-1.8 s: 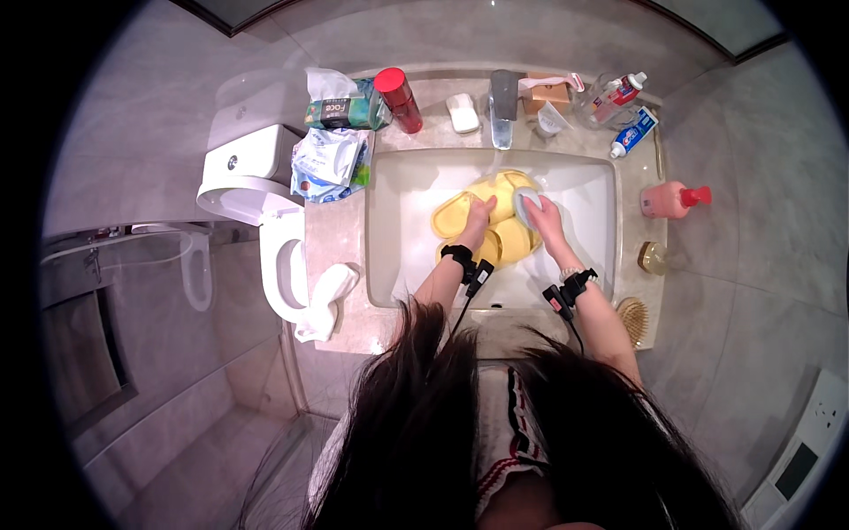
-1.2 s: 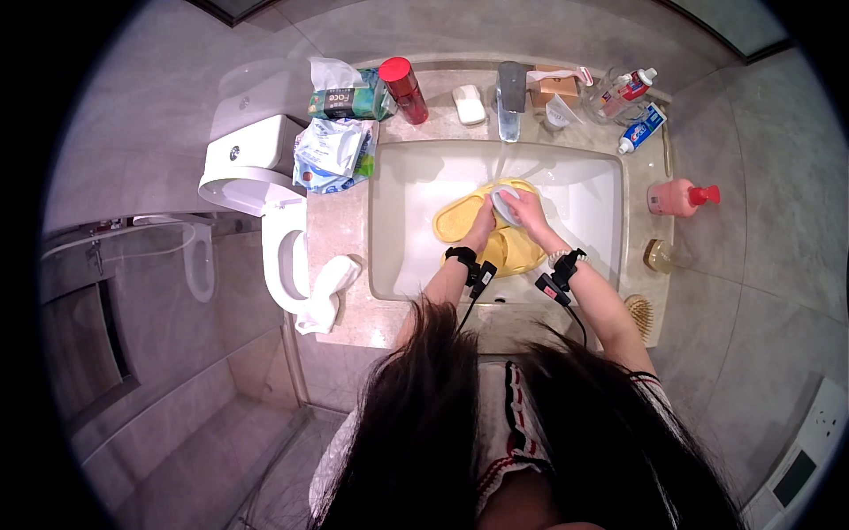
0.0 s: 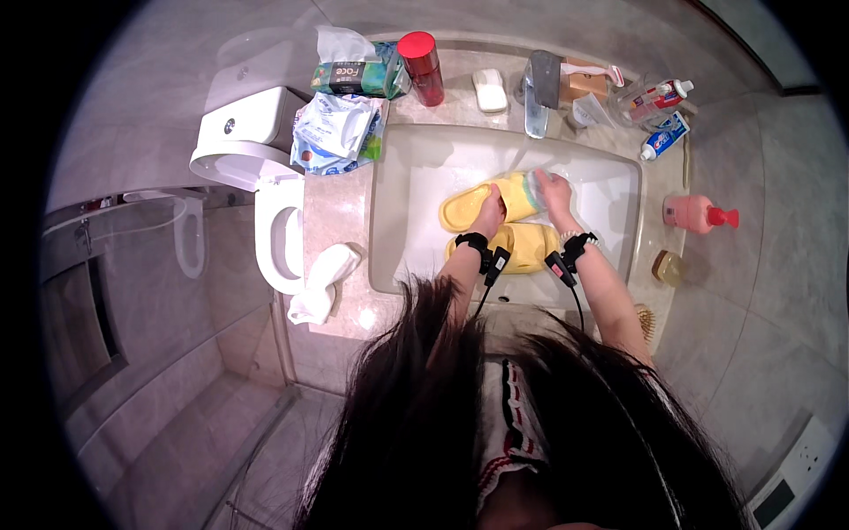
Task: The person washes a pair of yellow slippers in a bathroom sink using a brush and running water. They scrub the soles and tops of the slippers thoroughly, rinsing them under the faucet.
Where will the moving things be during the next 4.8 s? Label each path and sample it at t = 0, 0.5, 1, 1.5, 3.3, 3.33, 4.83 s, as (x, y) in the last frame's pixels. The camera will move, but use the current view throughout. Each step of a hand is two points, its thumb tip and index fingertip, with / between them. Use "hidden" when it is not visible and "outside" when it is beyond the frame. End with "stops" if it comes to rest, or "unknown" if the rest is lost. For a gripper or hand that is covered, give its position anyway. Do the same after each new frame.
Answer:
yellow slipper: (491, 201) (497, 201) (493, 200) (498, 193) (495, 199) (497, 198) (507, 187)
scrub brush with teal bristles: (535, 191) (563, 194) (543, 194) (568, 187) (510, 186) (523, 182) (576, 202)
left hand: (494, 180)/(509, 185) (525, 191)/(519, 187) (521, 192)/(517, 191) (526, 197)/(523, 190) (528, 212)/(522, 210) (530, 211)/(524, 209) (516, 175)/(511, 176)
right hand: (534, 171)/(540, 179) (565, 176)/(568, 189) (536, 187)/(545, 191) (564, 173)/(572, 182) (504, 172)/(521, 172) (515, 170)/(531, 172) (576, 187)/(587, 189)

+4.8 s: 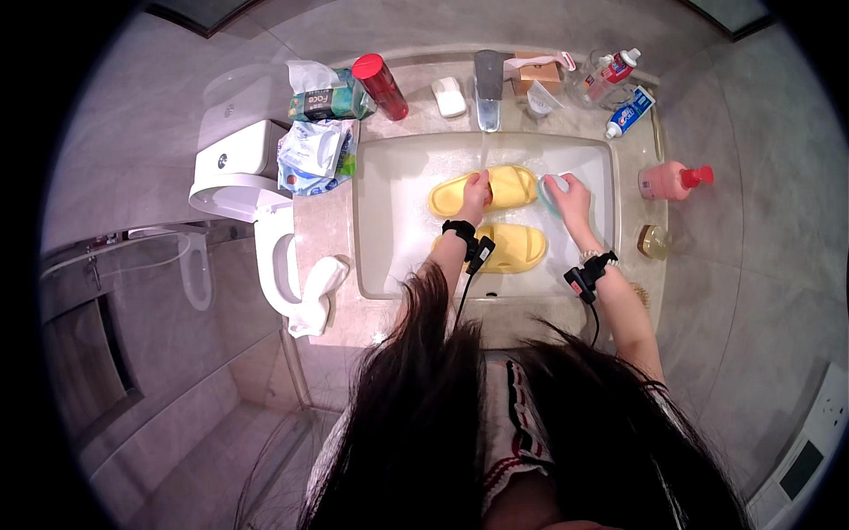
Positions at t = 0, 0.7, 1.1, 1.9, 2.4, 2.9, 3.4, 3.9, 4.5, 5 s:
yellow slipper: (484, 189) (505, 194) (504, 199) (501, 207) (506, 209) (510, 205) (475, 200) (467, 196) (449, 215) (450, 213)
scrub brush with teal bristles: (550, 192) (545, 190) (479, 168) (484, 179) (482, 170) (527, 195) (540, 196) (515, 189) (492, 182) (500, 171)
left hand: (491, 177)/(486, 179) (511, 190)/(511, 186) (512, 203)/(513, 197) (510, 209)/(512, 207) (516, 209)/(518, 206) (518, 203)/(521, 201) (497, 191)/(495, 192) (500, 190)/(508, 190) (475, 205)/(472, 197) (480, 211)/(475, 202)
right hand: (546, 178)/(560, 178) (535, 188)/(550, 181) (470, 171)/(488, 162) (472, 164)/(489, 158) (468, 159)/(487, 158) (514, 182)/(531, 180) (537, 175)/(550, 179) (513, 168)/(525, 173) (484, 161)/(498, 164) (487, 159)/(504, 161)

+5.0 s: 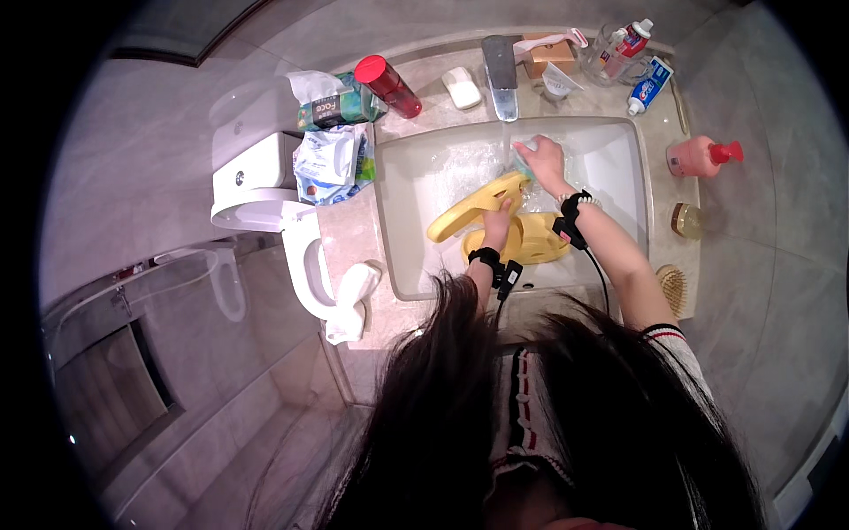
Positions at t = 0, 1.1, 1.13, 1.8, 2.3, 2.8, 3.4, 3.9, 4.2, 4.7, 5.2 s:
yellow slipper: (478, 205) (476, 197) (476, 199) (482, 204) (494, 196) (492, 195) (484, 183) (479, 184) (486, 187) (487, 168) (495, 178)
scrub brush with teal bristles: (524, 159) (523, 167) (517, 172) (534, 162) (526, 159) (517, 180) (508, 162) (521, 156) (520, 158) (495, 186) (512, 167)
left hand: (508, 201)/(502, 193) (503, 186)/(499, 181) (503, 187)/(497, 181) (503, 187)/(498, 179) (474, 177)/(498, 159) (470, 181)/(497, 164) (481, 161)/(498, 149) (523, 187)/(511, 166) (493, 169)/(498, 162) (471, 162)/(490, 156) (472, 161)/(491, 153)
right hand: (509, 149)/(526, 149) (521, 149)/(536, 151) (515, 151)/(530, 152) (525, 142)/(542, 142) (518, 151)/(533, 149) (505, 174)/(516, 166) (497, 148)/(512, 145) (524, 130)/(530, 139) (523, 139)/(534, 139) (494, 168)/(506, 166) (512, 151)/(524, 154)

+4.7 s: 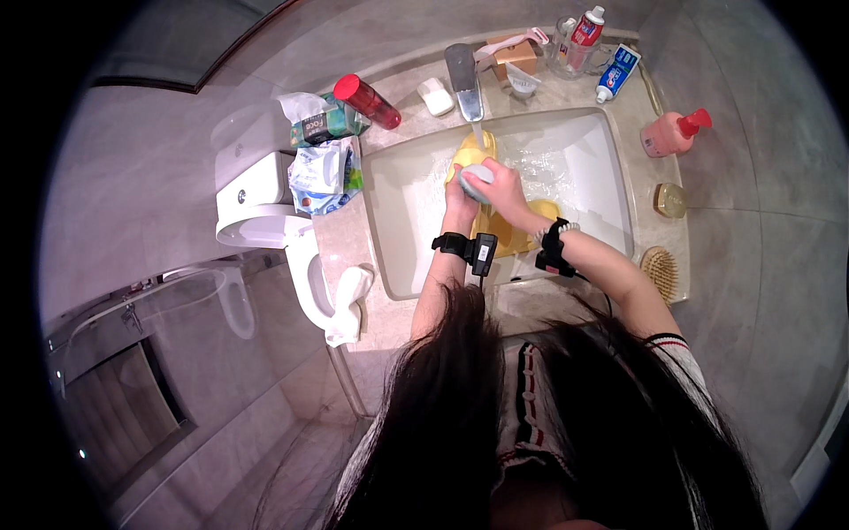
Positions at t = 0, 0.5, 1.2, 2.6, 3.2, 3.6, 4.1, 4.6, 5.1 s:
yellow slipper: (471, 168) (479, 177) (475, 180) (455, 191) (473, 186) stops
scrub brush with teal bristles: (476, 183) (493, 165) (492, 168) (506, 153) (505, 171) (512, 157) (493, 166) (497, 171) (508, 150)
left hand: (455, 164)/(473, 156) (455, 162)/(473, 154) (453, 168)/(470, 162) (484, 180)/(482, 183) (467, 177)/(468, 177) (460, 174)/(467, 170) (455, 171)/(467, 166) (450, 165)/(467, 160) (455, 172)/(456, 170)
right hand: (474, 166)/(486, 164) (491, 149)/(504, 152) (492, 147)/(506, 149) (491, 146)/(509, 136) (512, 145)/(522, 152) (517, 137)/(527, 145) (503, 138)/(519, 145) (510, 138)/(514, 155) (506, 130)/(520, 136)

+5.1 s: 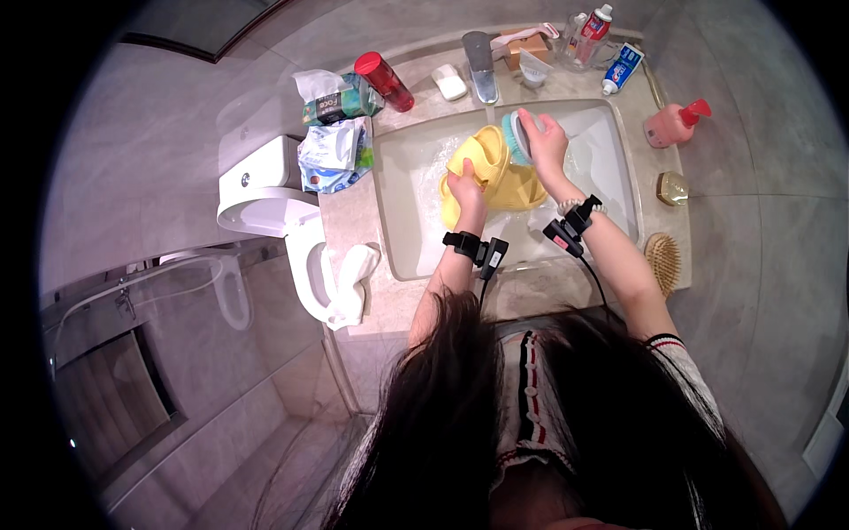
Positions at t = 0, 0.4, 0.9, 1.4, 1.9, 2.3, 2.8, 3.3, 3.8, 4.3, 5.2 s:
yellow slipper: (475, 170) (455, 168) (459, 171) (461, 171) (461, 171) (460, 169) (464, 171) (468, 170) (455, 167) (468, 167) (465, 185)
scrub brush with teal bristles: (516, 138) (513, 138) (507, 140) (504, 141) (510, 146) (509, 139) (502, 144) (513, 141) (506, 135) (507, 152) (509, 107)
left hand: (463, 159)/(463, 157) (467, 155)/(462, 156) (469, 156)/(463, 155) (457, 151)/(456, 155) (456, 153)/(454, 156) (476, 157)/(470, 156) (452, 157)/(453, 157) (460, 156)/(460, 159) (456, 149)/(454, 151) (458, 152)/(457, 156) (483, 194)/(457, 179)
right hand: (516, 117)/(528, 125) (504, 110)/(517, 124) (494, 113)/(503, 127) (512, 117)/(518, 128) (509, 116)/(511, 131) (491, 115)/(501, 127) (506, 119)/(511, 131) (509, 113)/(513, 132) (496, 107)/(505, 123) (510, 127)/(522, 135) (497, 114)/(491, 78)

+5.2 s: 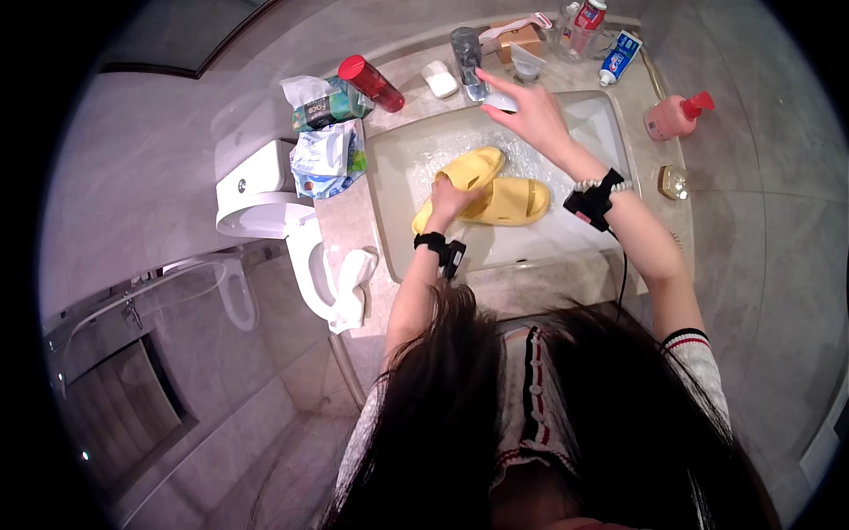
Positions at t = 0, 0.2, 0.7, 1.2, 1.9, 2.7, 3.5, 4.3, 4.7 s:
yellow slipper: (460, 182) (460, 181) (478, 191) (490, 195) (499, 193) (477, 185) stops
scrub brush with teal bristles: (500, 103) (537, 151) (515, 159) (493, 157) (484, 163) (525, 149) (532, 161) (485, 149) (486, 145)
left hand: (479, 190)/(452, 176) (478, 204)/(461, 180) (471, 180)/(473, 179) (483, 180)/(486, 180) (505, 183)/(495, 173) (483, 213)/(446, 173) (481, 216)/(452, 171) stops
right hand: (488, 112)/(480, 74) (522, 140)/(535, 132) (514, 137)/(522, 139) (483, 143)/(494, 142) (477, 155)/(485, 145) (514, 134)/(527, 133) (529, 170)/(529, 148) (489, 158)/(489, 135) (477, 143)/(490, 139)

